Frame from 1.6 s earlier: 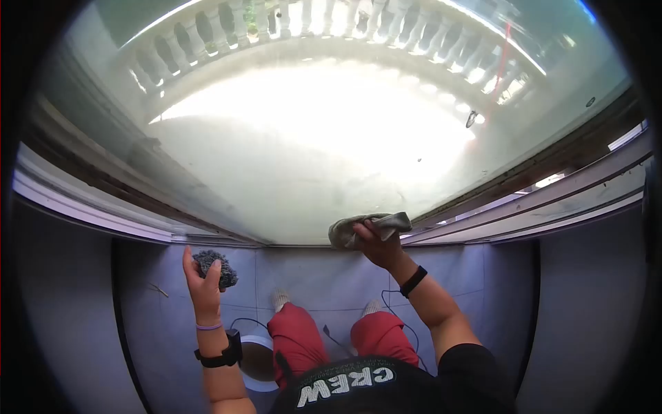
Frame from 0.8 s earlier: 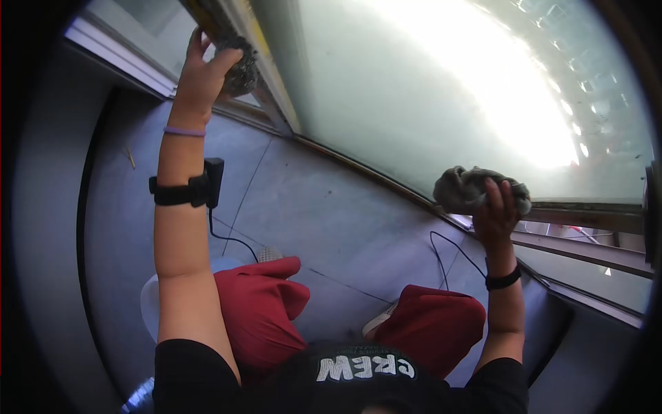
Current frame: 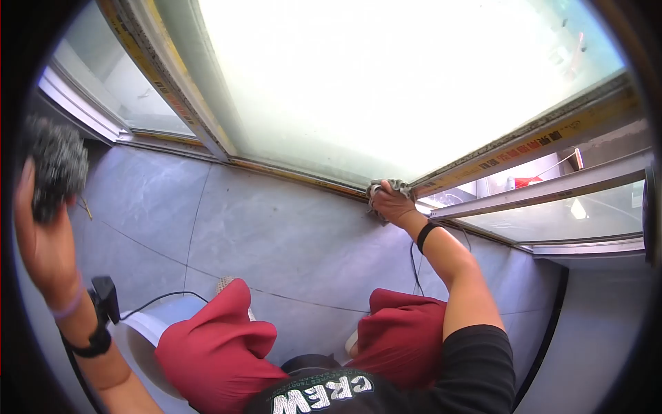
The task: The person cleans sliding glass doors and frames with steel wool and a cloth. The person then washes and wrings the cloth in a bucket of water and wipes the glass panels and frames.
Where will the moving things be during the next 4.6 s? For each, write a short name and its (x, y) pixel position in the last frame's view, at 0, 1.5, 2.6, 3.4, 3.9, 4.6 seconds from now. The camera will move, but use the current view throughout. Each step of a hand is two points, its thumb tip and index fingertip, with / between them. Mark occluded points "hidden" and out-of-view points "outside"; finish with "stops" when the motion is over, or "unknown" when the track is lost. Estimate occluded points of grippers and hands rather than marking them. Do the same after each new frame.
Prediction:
steel wool scrubber: (54, 164) (72, 201) (176, 127) (173, 128) (172, 128) (161, 133)
grey cleaning cloth: (387, 197) (432, 165) (258, 175) (317, 201) (227, 182) (277, 160)
left hand: (32, 182)/(39, 140) (60, 218)/(62, 171) (179, 121)/(173, 107) (175, 124)/(172, 110) (174, 125)/(169, 110) (163, 127)/(166, 123)
right hand: (382, 202)/(378, 202) (442, 176)/(441, 172) (254, 181)/(251, 173) (319, 200)/(330, 196) (230, 186)/(232, 176) (281, 161)/(298, 135)

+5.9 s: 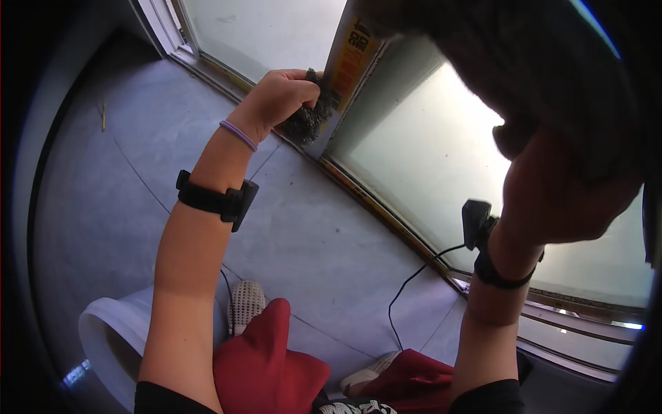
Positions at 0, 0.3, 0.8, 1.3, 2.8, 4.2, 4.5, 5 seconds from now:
steel wool scrubber: (305, 114) (291, 109) (284, 119) (348, 106) (509, 380) hidden hidden hidden
grey cleaning cloth: (538, 78) (345, 26) (421, 195) (618, 210) (577, 341) (574, 273) (546, 239) (488, 178)
left hand: (311, 94)/(324, 89) (294, 99)/(317, 88) (287, 102)/(295, 92) (338, 92)/(341, 72) (527, 377)/(557, 329) (583, 277)/(574, 278) (554, 255)/(552, 247) (502, 193)/(495, 201)
right hand: (536, 109)/(562, 81) (364, 62)/(365, 47) (446, 193)/(445, 169) (619, 243)/(640, 240) (575, 365)/(587, 338) (608, 299)/(611, 298) (641, 256)/(636, 238) (636, 255)/(632, 240)

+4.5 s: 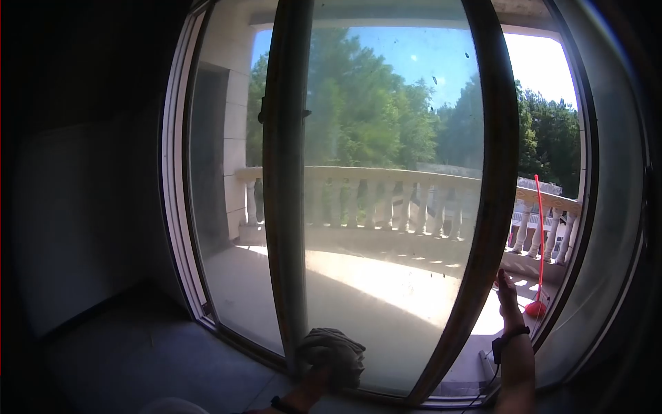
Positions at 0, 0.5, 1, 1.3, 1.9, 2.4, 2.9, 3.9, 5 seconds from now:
steel wool scrubber: hidden hidden hidden hidden hidden hidden (348, 383) (318, 374) (319, 370)
grey cleaning cloth: (332, 354) (327, 353) (332, 352) (342, 353) (331, 350) (332, 354) (331, 354) (306, 350) (305, 347)
sliding glass door with yellow-taped frame: (388, 191) (388, 191) (388, 191) (388, 191) (388, 191) (375, 221) (309, 216) (219, 255) (219, 255)
sliding glass door with latch: (400, 191) (410, 201) (469, 222) (503, 238) (523, 248) (535, 244) (535, 244) (544, 281) (558, 319)
left hand: (336, 356)/(352, 355) (337, 354)/(341, 359) (336, 350)/(348, 354) (347, 349)/(362, 355) (334, 347)/(356, 352) (335, 351)/(354, 350) (332, 354)/(350, 353) (309, 347)/(324, 347) (312, 347)/(324, 354)
right hand: (502, 272)/(497, 271) (503, 276)/(493, 277) (528, 288)/(532, 277) (496, 297)/(505, 276) (526, 295)/(539, 284) (453, 303)/(457, 297) (410, 304)/(418, 291) (490, 317)/(494, 303) (545, 318)/(549, 308)

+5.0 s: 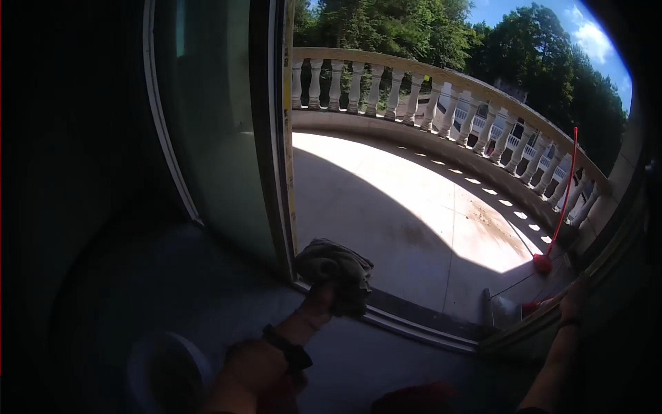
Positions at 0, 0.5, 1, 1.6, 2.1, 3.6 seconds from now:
steel wool scrubber: (352, 300) (351, 317) (310, 300) (239, 258) (203, 256) (234, 179)
grey cleaning cloth: (333, 265) (356, 278) (321, 259) (252, 36) (270, 273) (271, 270)
sliding glass door with yellow-taped frame: (217, 129) (217, 129) (217, 129) (217, 129) (217, 129) (207, 151)
sliding glass door with latch: (584, 290) (551, 328) stops
left hand: (344, 266)/(359, 276) (363, 304)/(370, 284) (314, 274)/(306, 247) (210, 237)/(225, 229) (175, 236)/(186, 229) (245, 160)/(231, 148)
right hand: (577, 283)/(582, 274) (401, 285)/(407, 247) (333, 242)/(324, 235) (250, 30)/outside (269, 262)/(278, 245) (270, 263)/(269, 259)

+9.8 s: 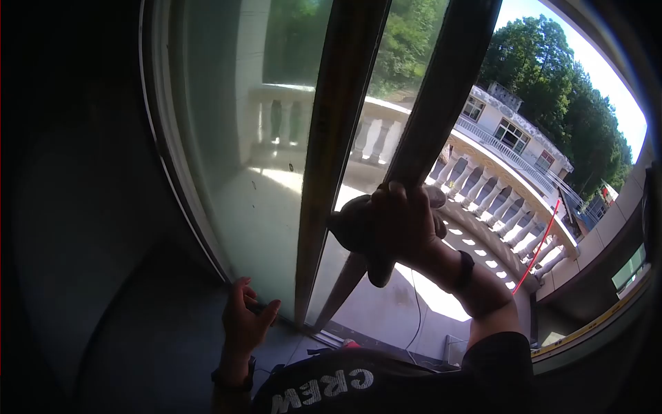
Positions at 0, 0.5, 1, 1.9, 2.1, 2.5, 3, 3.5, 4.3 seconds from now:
steel wool scrubber: (254, 307) (262, 324) (275, 323) (370, 270) (359, 275) (338, 301) (338, 314) (337, 322) hidden
grey cleaning cloth: (370, 230) (349, 315) (375, 238) (347, 283) (339, 307) (342, 344) (322, 326) (343, 297) (356, 198)
left hand: (277, 306)/(249, 281) (277, 317)/(255, 294) (284, 312)/(264, 293) (371, 259)/(354, 247) (354, 257)/(336, 247) (329, 278)/(307, 273) (309, 313)/(298, 314) (332, 311)/(324, 312) (346, 301)/(335, 298)
right hand: (368, 221)/(376, 218) (359, 305)/(358, 291) (362, 250)/(400, 230) (344, 303)/(356, 279) (339, 320)/(341, 306) (348, 333)/(345, 335) (321, 324)/(317, 326) (348, 294)/(336, 294) (364, 191)/(358, 196)

